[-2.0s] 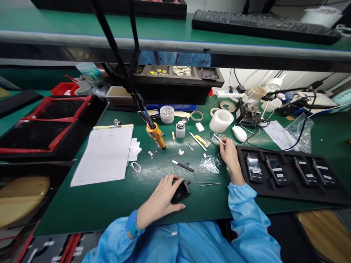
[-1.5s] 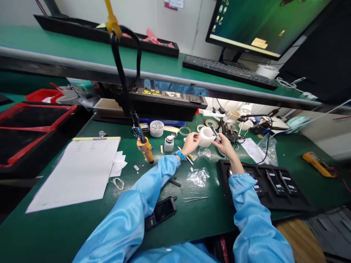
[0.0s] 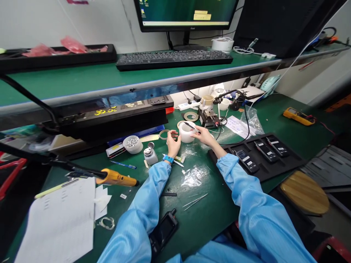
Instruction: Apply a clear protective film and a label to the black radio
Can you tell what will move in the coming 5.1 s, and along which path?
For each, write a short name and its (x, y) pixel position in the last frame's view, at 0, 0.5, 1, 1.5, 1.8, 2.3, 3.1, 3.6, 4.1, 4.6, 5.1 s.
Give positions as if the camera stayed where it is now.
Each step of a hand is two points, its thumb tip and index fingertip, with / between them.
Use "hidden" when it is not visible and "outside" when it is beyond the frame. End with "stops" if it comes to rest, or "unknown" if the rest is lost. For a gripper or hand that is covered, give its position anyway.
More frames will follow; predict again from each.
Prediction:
silver and black utility knife: (191, 127) (192, 126) (187, 124) (189, 132) (186, 133) (184, 131) (182, 133) (182, 133) (179, 130) stops
translucent white roll of protective film: (187, 132) (187, 132) (186, 128) (177, 125) stops
left hand: (179, 136)/(175, 132) (178, 135)/(175, 133) (172, 138)/(177, 138) (174, 135)/(175, 133) (173, 137)/(176, 133) (173, 137)/(174, 133) (170, 138)/(170, 132) (169, 136)/(169, 130) (169, 138)/(171, 132) stops
right hand: (187, 135)/(189, 132) (190, 134)/(192, 132) (184, 129)/(187, 126) (188, 136)/(188, 135) (185, 139)/(187, 139) (183, 136)/(185, 136) (182, 137)/(183, 138) (181, 137)/(183, 137) (179, 134)/(180, 134) (179, 134)/(181, 135) (180, 136)/(182, 136)

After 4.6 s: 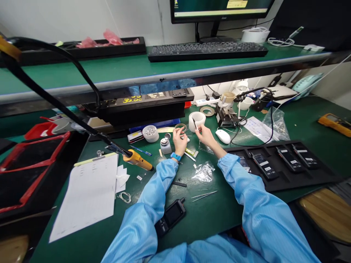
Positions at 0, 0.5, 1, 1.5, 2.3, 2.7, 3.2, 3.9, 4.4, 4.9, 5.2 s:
silver and black utility knife: (196, 126) (195, 127) (192, 125) (195, 128) (194, 128) (196, 135) (198, 138) stops
piece of clear protective film: hidden hidden hidden hidden hidden hidden (189, 140) (182, 176) (169, 204) (157, 201) (153, 199)
left hand: (183, 134)/(185, 128) (183, 135)/(184, 129) (182, 137)/(183, 130) (181, 136)/(182, 130) (181, 137)/(182, 130) (181, 136)/(181, 129) (187, 138)/(187, 130) (172, 186)/(167, 165) (154, 203)/(150, 179) (141, 214)/(136, 192) (136, 213)/(133, 191)
right hand: (194, 130)/(195, 131) (195, 132)/(196, 133) (191, 129)/(192, 129) (195, 133)/(196, 133) (195, 132)/(195, 133) (196, 138)/(197, 138) (198, 141)/(200, 139) (193, 176)/(196, 175) (180, 219)/(192, 224) (173, 206)/(176, 202) (168, 203)/(175, 190)

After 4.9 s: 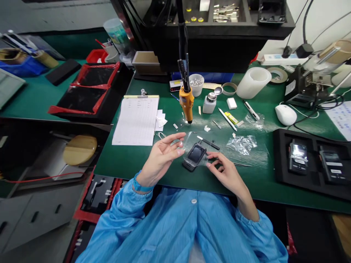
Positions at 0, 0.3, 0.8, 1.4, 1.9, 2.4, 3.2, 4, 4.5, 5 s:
piece of clear protective film: (196, 151) (191, 148) (188, 148) (187, 148) stops
left hand: (189, 153)/(184, 134) (185, 151)/(182, 133) (177, 149)/(176, 133) (180, 150)/(178, 135) (181, 150)/(179, 136) (180, 149)/(178, 137) (181, 153)/(181, 138) stops
right hand: (206, 162)/(207, 160) (200, 158)/(207, 151) (202, 148)/(204, 150) (194, 148)/(201, 154) (192, 147)/(198, 154) (192, 150)/(197, 156) stops

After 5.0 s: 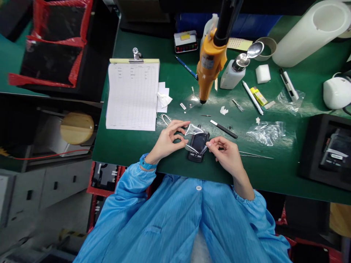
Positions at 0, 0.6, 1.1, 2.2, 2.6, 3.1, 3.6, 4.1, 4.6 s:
left hand: (188, 141)/(192, 124) (188, 141)/(192, 124) (188, 141)/(191, 123) (188, 141)/(191, 124) (187, 141)/(191, 123) (187, 141)/(191, 124) (188, 140)/(186, 121) (199, 160)/(178, 138) (200, 159)/(184, 140)
right hand: (204, 142)/(208, 147) (204, 141)/(208, 147) (204, 141)/(207, 147) (204, 142)/(207, 148) (203, 142)/(207, 147) (203, 141)/(207, 147) (203, 141)/(209, 147) (200, 136)/(210, 128) (197, 140)/(205, 123)

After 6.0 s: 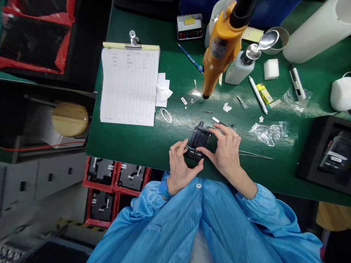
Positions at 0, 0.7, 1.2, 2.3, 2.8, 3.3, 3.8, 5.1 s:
left hand: (198, 157)/(187, 139) (199, 157)/(186, 140) (185, 130)/(183, 116) (187, 130)/(193, 116) (196, 152)/(178, 126) (196, 152)/(182, 129) (185, 135)/(183, 142) (179, 136)/(183, 138)
right hand: (197, 144)/(208, 127) (203, 126)/(211, 109) (199, 133)/(210, 115) (195, 137)/(203, 118) (188, 146)/(200, 118) (197, 127)/(201, 115) (199, 126)/(201, 116) (199, 130)/(199, 121)

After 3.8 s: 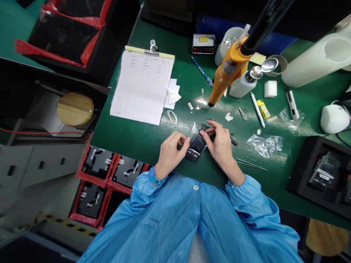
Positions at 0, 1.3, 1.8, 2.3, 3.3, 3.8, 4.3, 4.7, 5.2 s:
piece of clear protective film: (198, 140) (194, 143) (195, 148) (198, 144) stops
left hand: (188, 138)/(184, 144) (183, 138)/(186, 140) (187, 139)/(186, 143) (186, 139)/(188, 141) (184, 136)/(186, 139) (184, 137)/(186, 140) (190, 146)/(179, 135) (188, 160)/(174, 139) (188, 159)/(175, 139)
right hand: (201, 131)/(205, 122) (201, 134)/(202, 126) (203, 143)/(204, 137) (197, 149)/(207, 132) (190, 143)/(204, 128) (196, 140)/(209, 125) (203, 137)/(210, 127) (202, 137)/(209, 127) (189, 142)/(204, 129)

